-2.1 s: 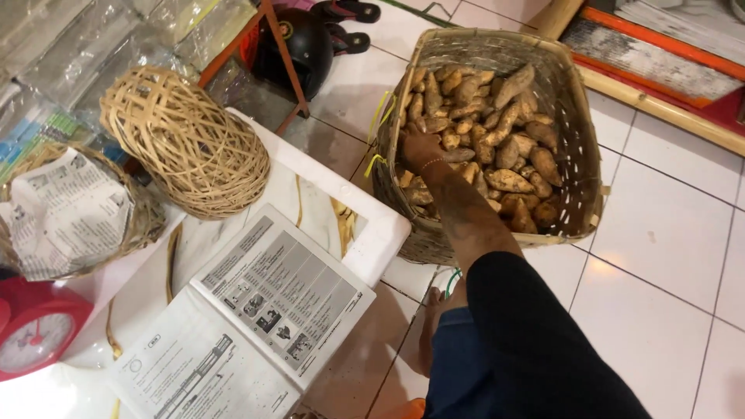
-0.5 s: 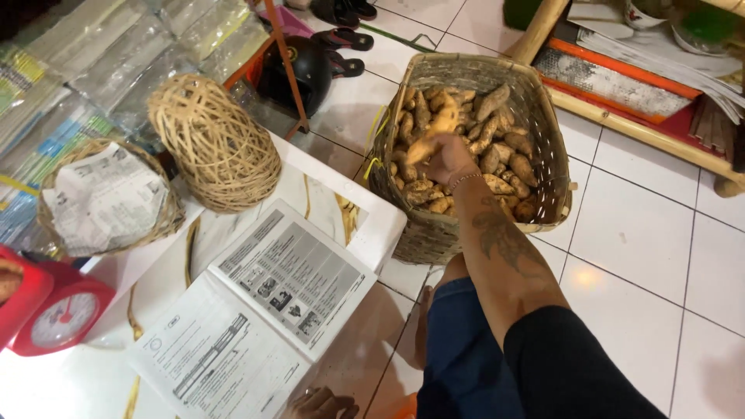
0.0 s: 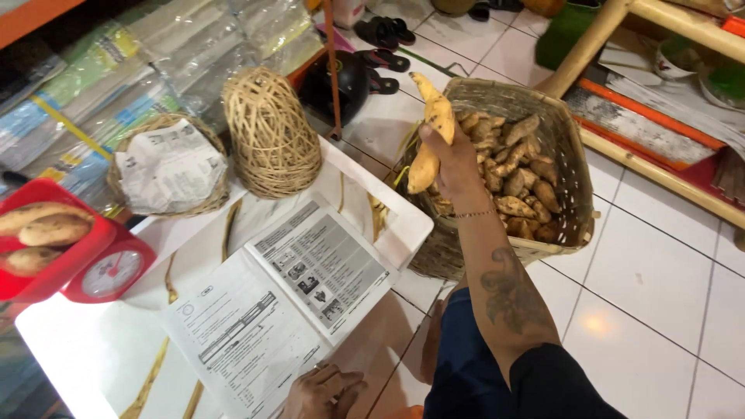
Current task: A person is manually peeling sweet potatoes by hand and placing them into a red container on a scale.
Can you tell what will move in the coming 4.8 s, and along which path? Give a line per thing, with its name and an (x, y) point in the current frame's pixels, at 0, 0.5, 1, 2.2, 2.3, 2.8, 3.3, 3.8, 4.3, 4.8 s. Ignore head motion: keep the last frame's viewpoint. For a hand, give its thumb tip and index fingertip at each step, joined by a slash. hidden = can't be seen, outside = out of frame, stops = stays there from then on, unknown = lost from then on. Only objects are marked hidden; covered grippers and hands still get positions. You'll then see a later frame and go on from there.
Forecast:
long curved orange sweet potato: (434, 130) (356, 182) (296, 311) (290, 317) (288, 321) (289, 295) (285, 287) (283, 294) (307, 325) (305, 315)
left hand: (362, 385)/(359, 388) (321, 355)/(321, 352) (304, 360)/(270, 296) (322, 338)/(297, 314) (318, 348)/(309, 321) (317, 321)/(310, 304) (309, 316)/(297, 300) (310, 327)/(300, 312) (325, 347)/(325, 335) (322, 340)/(321, 334)
right hand: (426, 129)/(428, 116) (362, 224)/(366, 166) (319, 308)/(282, 295) (274, 283)/(278, 277) (281, 275)/(277, 283) (262, 292)/(275, 272) (259, 273)/(280, 247) (270, 271)/(279, 248) (289, 287)/(296, 286) (311, 217)/(285, 273)

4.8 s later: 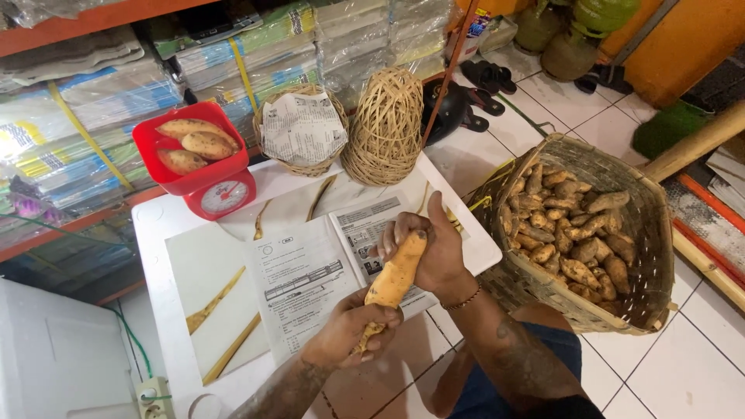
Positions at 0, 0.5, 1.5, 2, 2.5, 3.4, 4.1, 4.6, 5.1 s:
long curved orange sweet potato: (393, 283) (388, 268) (379, 265) (391, 288) (392, 288) (388, 286) (379, 279) stops
left hand: (394, 313)/(393, 309) (398, 298)/(389, 283) (387, 292)/(369, 265) (389, 310)/(400, 308) (383, 312)/(400, 309) (414, 317)/(407, 299) (382, 295)/(364, 275) (361, 287)/(358, 271) (377, 292)/(363, 271)
right hand: (433, 200)/(398, 239) (429, 198)/(406, 233) (409, 225)/(396, 228) (399, 247)/(394, 240) (405, 240)/(387, 240) (425, 205)/(401, 235) (390, 244)/(386, 248) (392, 239)/(388, 250) (401, 237)/(396, 247)

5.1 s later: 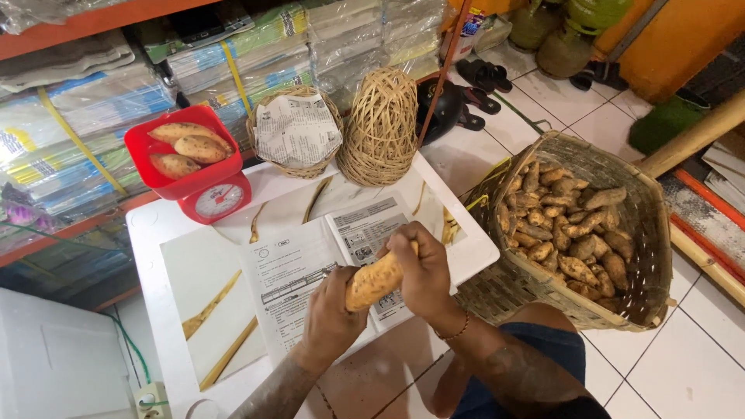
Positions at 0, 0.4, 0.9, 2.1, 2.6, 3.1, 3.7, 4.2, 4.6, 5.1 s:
left hand: (374, 295)/(359, 274) (408, 324)/(398, 310) (407, 317)/(400, 311) (401, 308)/(389, 283) (395, 307)/(383, 283) (386, 303)/(370, 280) (389, 300)/(370, 281) (390, 304)/(372, 285) (404, 310)/(384, 301) (398, 307)/(383, 293)
right hand: (397, 239)/(392, 249) (387, 267)/(391, 221) (366, 262)/(392, 207) (415, 218)/(392, 231) (384, 248)/(393, 223) (379, 250)/(392, 234) (408, 235)/(393, 220) (392, 249)/(389, 230) (406, 239)/(393, 219) (384, 252)/(386, 222)

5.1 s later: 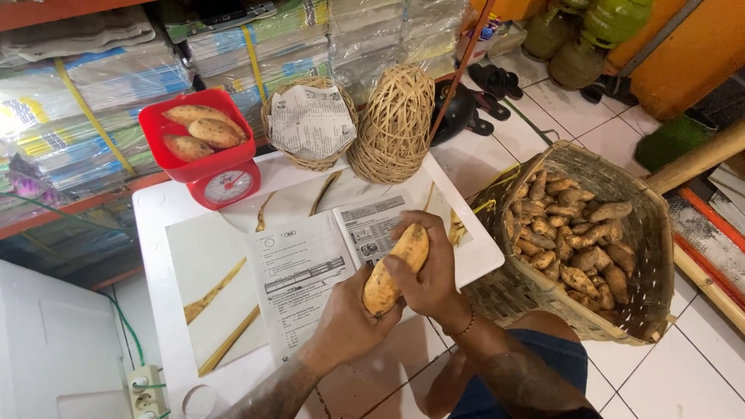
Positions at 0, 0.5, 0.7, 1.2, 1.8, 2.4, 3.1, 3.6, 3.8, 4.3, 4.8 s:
long curved orange sweet potato: (392, 271) (392, 275) (390, 269) (394, 275) (388, 270) (393, 268) (394, 261) (391, 254) (391, 266) stops
left hand: (405, 305)/(390, 289) (404, 304)/(387, 287) (396, 300)/(376, 284) (395, 303)/(377, 285) (390, 298)/(372, 281) (392, 294)/(372, 277) (396, 291)/(377, 257) (388, 284)/(369, 261) (392, 290)/(375, 262) (399, 298)/(383, 265) (374, 284)/(402, 292)
right hand: (396, 248)/(399, 219) (414, 226)/(399, 231) (406, 242)/(400, 215) (401, 243)/(405, 239) (391, 250)/(399, 227) (402, 236)/(402, 210) (396, 230)/(405, 196) (376, 249)/(405, 195) (402, 222)/(400, 227) (400, 230)/(396, 217) (422, 228)/(412, 217)

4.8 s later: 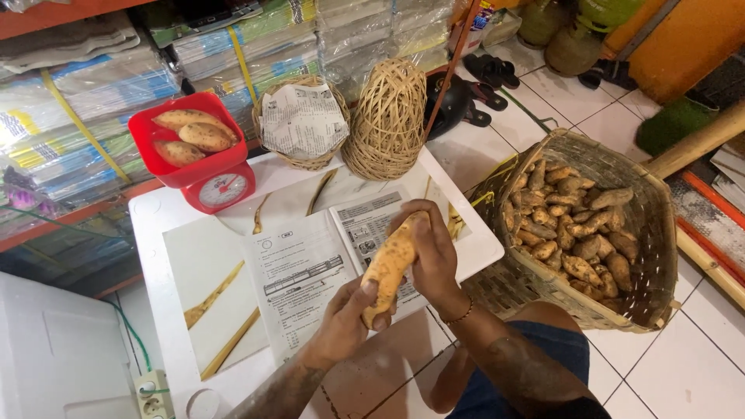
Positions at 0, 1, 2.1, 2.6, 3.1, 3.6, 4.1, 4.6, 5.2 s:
long curved orange sweet potato: (390, 265) (345, 237) (390, 246) (386, 251) (388, 260) (383, 258) (381, 251) stops
left hand: (369, 282)/(398, 288) (291, 250)/(346, 243) (391, 300)/(380, 282) (390, 295)/(376, 272) (396, 301)/(379, 286) (402, 299)/(380, 275) (391, 293)/(380, 275) stops
right hand: (414, 224)/(405, 213) (393, 253)/(389, 230) (370, 265)/(383, 206) (377, 237)/(376, 224) (396, 225)/(379, 223) (391, 232)/(377, 213) (376, 253)/(377, 210) (366, 265)/(376, 219) (374, 268)/(374, 218)

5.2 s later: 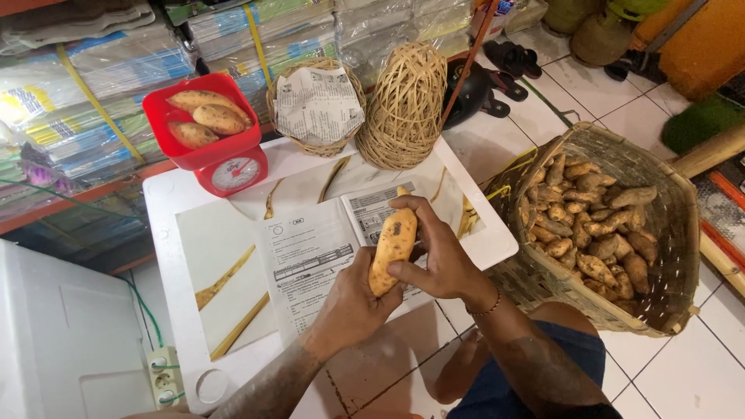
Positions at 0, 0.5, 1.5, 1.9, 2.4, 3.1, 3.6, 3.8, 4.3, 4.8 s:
long curved orange sweet potato: (395, 244) (396, 246) (395, 249) (397, 256) (389, 246) (391, 252) (399, 247) (402, 258) stops
left hand: (400, 286)/(390, 265) (400, 287)/(389, 270) (403, 292)/(394, 275) (410, 294)/(405, 273) (388, 273)/(398, 258) (364, 255)/(403, 282) (377, 265)/(379, 255) (391, 272)/(403, 268) (407, 286)/(398, 260) (403, 287)/(398, 258)
right hand: (389, 262)/(390, 209) (382, 254)/(392, 214) (395, 256)/(396, 203) (420, 229)/(401, 211) (398, 250)/(410, 190) (403, 238)/(421, 202) (396, 251)/(424, 198) (415, 231)/(420, 216) (435, 211)/(419, 205) (416, 229)/(417, 197)

